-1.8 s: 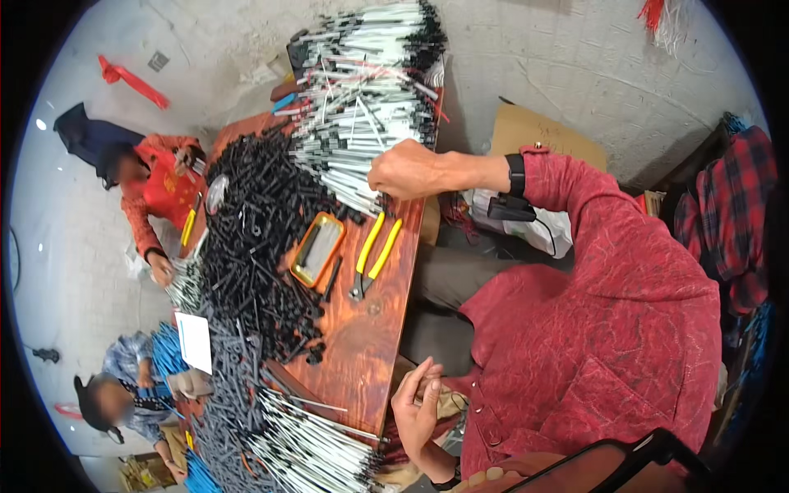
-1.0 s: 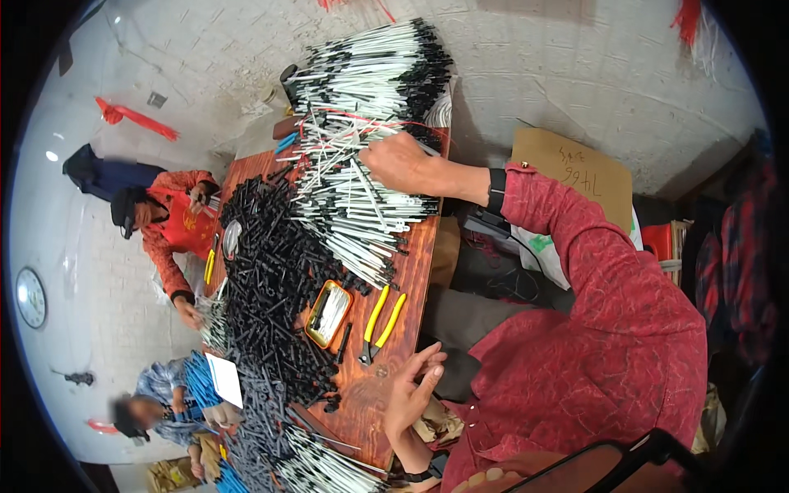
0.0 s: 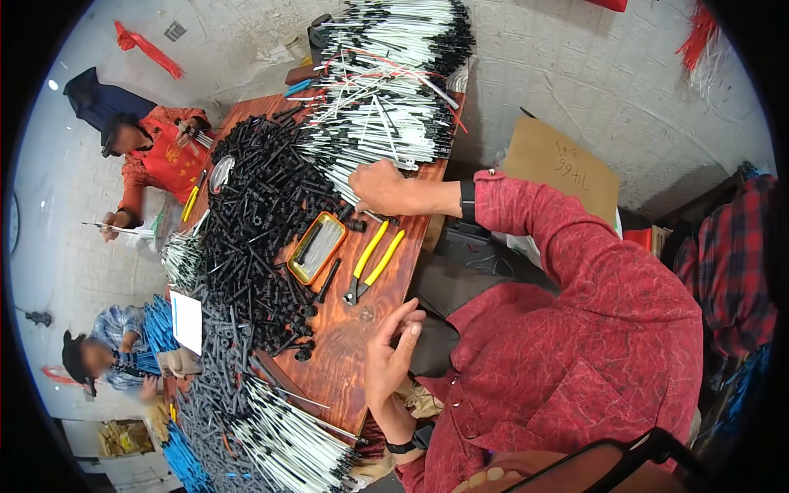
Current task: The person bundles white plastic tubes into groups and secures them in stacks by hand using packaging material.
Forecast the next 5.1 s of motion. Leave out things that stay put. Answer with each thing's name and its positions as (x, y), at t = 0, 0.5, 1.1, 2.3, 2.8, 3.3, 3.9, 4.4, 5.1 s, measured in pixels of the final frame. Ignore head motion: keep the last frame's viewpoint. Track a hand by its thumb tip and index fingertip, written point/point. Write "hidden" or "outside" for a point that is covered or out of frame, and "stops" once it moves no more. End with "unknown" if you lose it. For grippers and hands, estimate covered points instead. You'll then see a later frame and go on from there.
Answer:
bundle of white plastic rods: hidden (351, 204) (357, 197) (341, 226) (346, 290) (360, 291) (362, 288) (372, 277) (354, 289)
few white rods with black tips: hidden hidden hidden hidden (381, 202) (383, 200) (366, 234) (359, 230) (380, 267)
left hand: (419, 327)/(415, 305) (395, 291)/(391, 273) (363, 225)/(359, 207) (307, 225)/(307, 211) (280, 293)/(280, 284) (299, 293)/(299, 283) (301, 284)/(303, 270) (317, 279)/(314, 262) (306, 286)/(303, 276)
right hand: (365, 201)/(370, 190) (368, 198)/(367, 192) (392, 205)/(391, 199) (416, 247)/(407, 235) (413, 293)/(419, 286) (417, 215)/(423, 203) (432, 237)/(428, 235) (428, 240)/(426, 234) (434, 273)/(432, 267)

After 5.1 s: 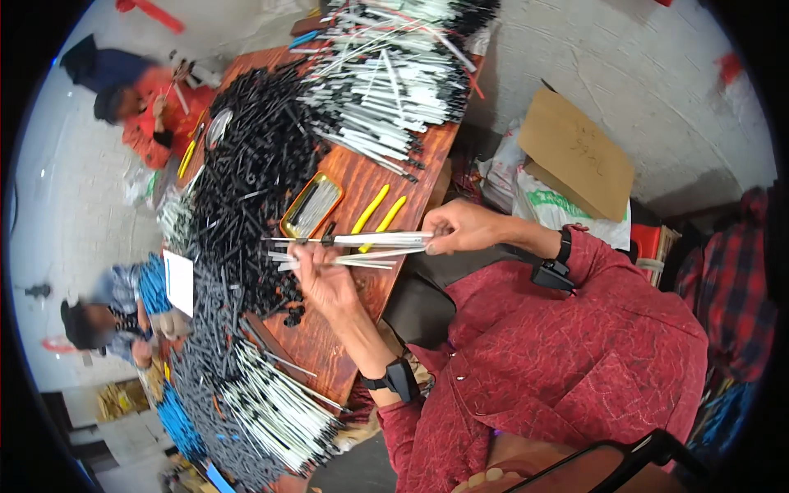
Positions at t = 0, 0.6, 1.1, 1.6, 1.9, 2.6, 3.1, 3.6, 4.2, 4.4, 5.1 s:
bundle of white plastic rods: (348, 259) (361, 255) (366, 263) (375, 258) (372, 259) (376, 257) (370, 258) (362, 254) (361, 255) (360, 252) (368, 248)
few white rods with black tips: hidden (376, 158) (371, 150) (374, 155) (367, 152) (368, 178) (349, 171) (349, 238) hidden hidden hidden
left hand: (298, 254)/(295, 243) (305, 256)/(309, 241) (302, 261)/(295, 242) (308, 255)/(306, 238) (305, 254)/(307, 240) (309, 249)/(309, 236) (310, 250)/(312, 236) (303, 251)/(301, 235) (303, 257)/(300, 240) (305, 256)/(303, 241) (312, 251)/(311, 243)
right hand: (434, 249)/(432, 242) (443, 258)/(443, 249) (404, 159)/(412, 157) (413, 158)/(405, 158) (414, 153)/(407, 158) (407, 183)/(417, 174) (401, 184)/(418, 191) (422, 237)/(436, 237) (434, 232)/(444, 253) (431, 237)/(439, 254) (438, 241)/(441, 247)

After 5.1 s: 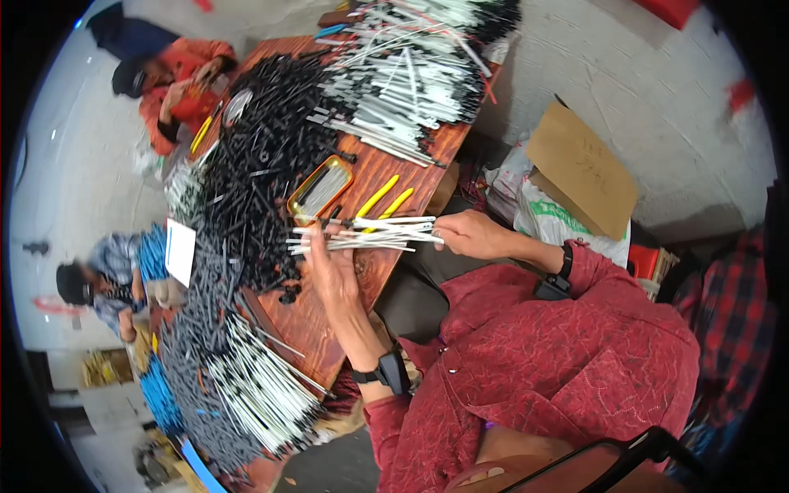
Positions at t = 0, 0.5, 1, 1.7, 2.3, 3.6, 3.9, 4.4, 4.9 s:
bundle of white plastic rods: (370, 234) (366, 259) (366, 261) (373, 256) (377, 255) (377, 247) stops
few white rods with black tips: hidden (396, 142) (382, 131) (379, 131) (373, 147) (363, 200) (368, 206) (391, 214) (377, 212)
left hand: (314, 231)/(315, 225) (299, 249)/(306, 234) (303, 247)/(305, 237) (318, 238)/(318, 224) (319, 232)/(321, 220) (317, 223)/(316, 213) (315, 220)/(314, 210) (324, 222)/(322, 212) (312, 231)/(314, 222)
right hand: (438, 235)/(441, 242) (436, 247)/(443, 247) (426, 143)/(432, 145) (430, 147)/(428, 161) (424, 157)/(426, 165) (411, 186)/(416, 190) (413, 194)/(415, 211) (386, 214)/(384, 228) (407, 190)/(410, 199)

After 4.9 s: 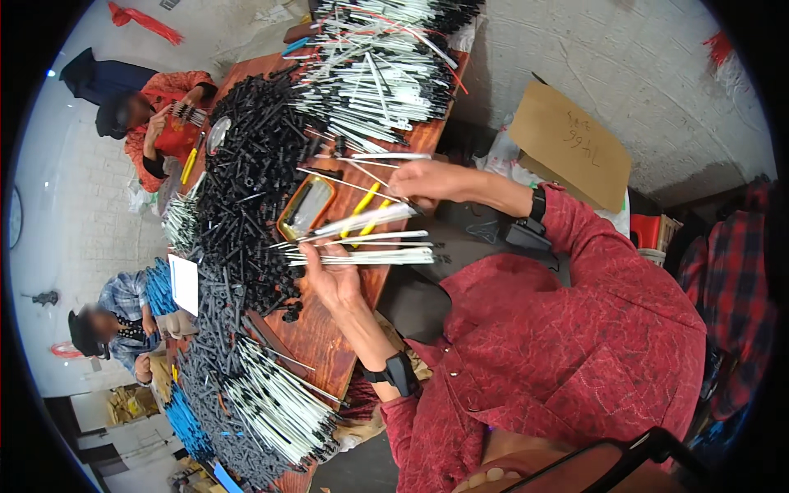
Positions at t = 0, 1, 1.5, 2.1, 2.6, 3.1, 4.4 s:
bundle of white plastic rods: (367, 254) (372, 250) (370, 262) (363, 262) (358, 271) (356, 268) (354, 265)
few white rods with black tips: hidden (360, 178) (360, 178) (360, 178) (360, 178) (325, 151) (373, 241)
left hand: (305, 247)/(305, 239) (314, 244)/(315, 232) (319, 252)/(306, 235) (327, 256)/(311, 235) (310, 265)/(306, 254) (306, 260)/(303, 249) (295, 268)/(287, 253)
right hand: (390, 195)/(395, 203) (392, 232)/(389, 230) (395, 227)/(392, 222) (396, 255)/(394, 241) (390, 241)/(388, 224) (389, 158)/(394, 163) (409, 257)/(424, 259)

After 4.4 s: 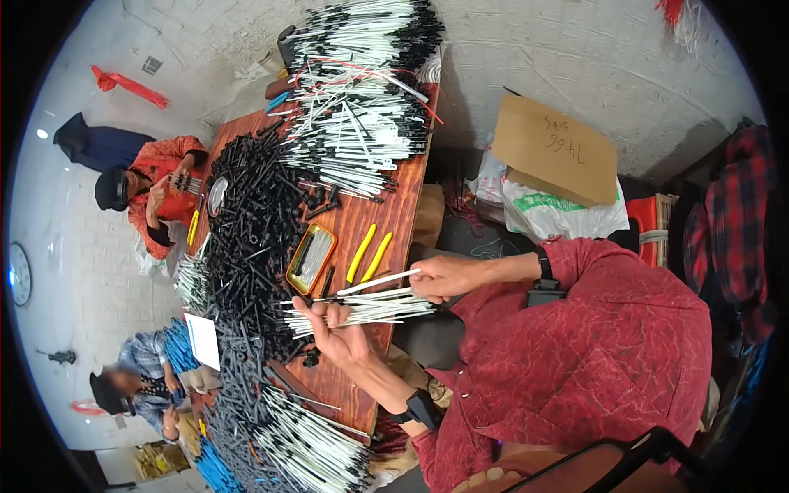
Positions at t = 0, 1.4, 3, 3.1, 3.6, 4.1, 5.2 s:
bundle of white plastic rods: (364, 308) (370, 303) (367, 316) (366, 326) (364, 331) (364, 326) (374, 323)
left hand: (309, 319)/(299, 307) (317, 310)/(310, 299) (325, 321)/(310, 306) (337, 325)/(320, 309) (332, 321)/(318, 309) (342, 313)/(333, 296) (341, 305)/(338, 289)
right hand: (415, 291)/(430, 291) (371, 220)/(373, 220) (447, 297)/(443, 281) (422, 298)/(409, 269) (372, 299)/(367, 286) (360, 230)/(356, 221) (318, 314)/(299, 310)

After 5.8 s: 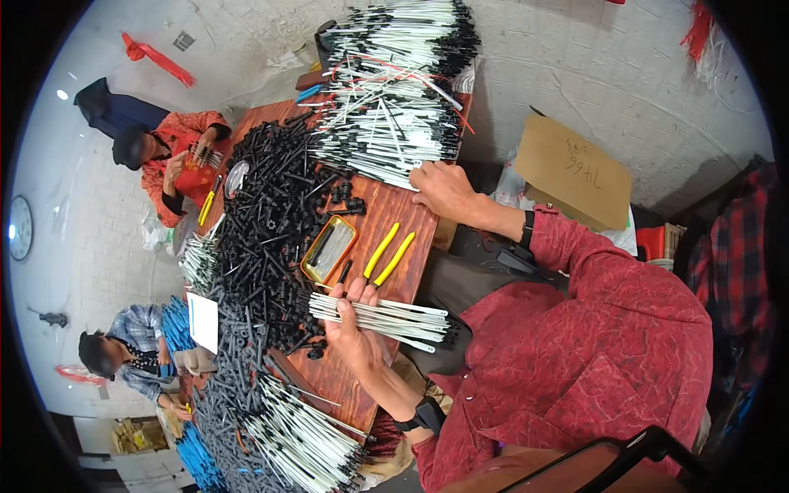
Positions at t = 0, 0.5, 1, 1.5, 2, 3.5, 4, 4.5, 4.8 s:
bundle of white plastic rods: (382, 318) (379, 319) (378, 318) (379, 317) (375, 315) (374, 316) (376, 319) (377, 326) (380, 346)
few white rods with black tips: (385, 176) (368, 188) (354, 200) (348, 199) (361, 264) (382, 288) (390, 292) hidden hidden
left hand: (341, 299)/(337, 286) (337, 301)/(334, 289) (336, 300)/(331, 289) (336, 300)/(333, 289) (325, 304)/(324, 292) (329, 304)/(322, 301) (334, 302)/(326, 301) (338, 318)/(331, 305) (367, 338)/(362, 319)
right hand: (417, 197)/(422, 183) (410, 195)/(399, 196) (398, 208)/(378, 207) (410, 220)/(379, 207) (433, 274)/(418, 263) (443, 289)/(451, 280) (444, 294)/(458, 286) (443, 313)/(455, 311) (425, 307)/(418, 296)

